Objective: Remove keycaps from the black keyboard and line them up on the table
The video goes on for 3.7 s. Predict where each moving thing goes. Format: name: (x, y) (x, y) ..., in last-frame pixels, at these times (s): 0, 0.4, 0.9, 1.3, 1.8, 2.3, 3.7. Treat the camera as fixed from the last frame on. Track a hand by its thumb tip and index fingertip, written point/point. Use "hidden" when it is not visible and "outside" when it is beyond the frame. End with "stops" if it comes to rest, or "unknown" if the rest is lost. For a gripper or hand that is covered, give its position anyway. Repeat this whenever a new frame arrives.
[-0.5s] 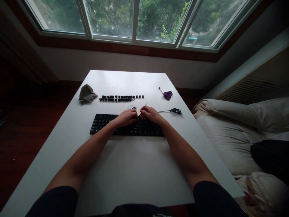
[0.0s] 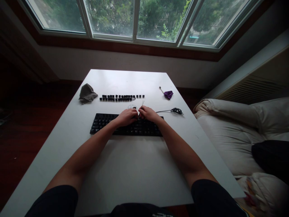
wire keycap puller: (140, 111) (140, 112) (140, 113) (141, 112) (143, 111) (144, 109) (148, 106)
black keycap: hidden hidden hidden hidden (140, 117) (140, 112) (138, 108)
left hand: (136, 120)/(138, 119) (136, 120)/(138, 119) (137, 120)/(137, 119) (137, 120)/(138, 118) (137, 116)/(138, 116) (137, 112)/(138, 112) (138, 107)/(137, 109)
right hand: (139, 110)/(139, 112) (140, 116)/(138, 114) (139, 119)/(138, 118) (139, 117)/(138, 116) (141, 109)/(142, 109) stops

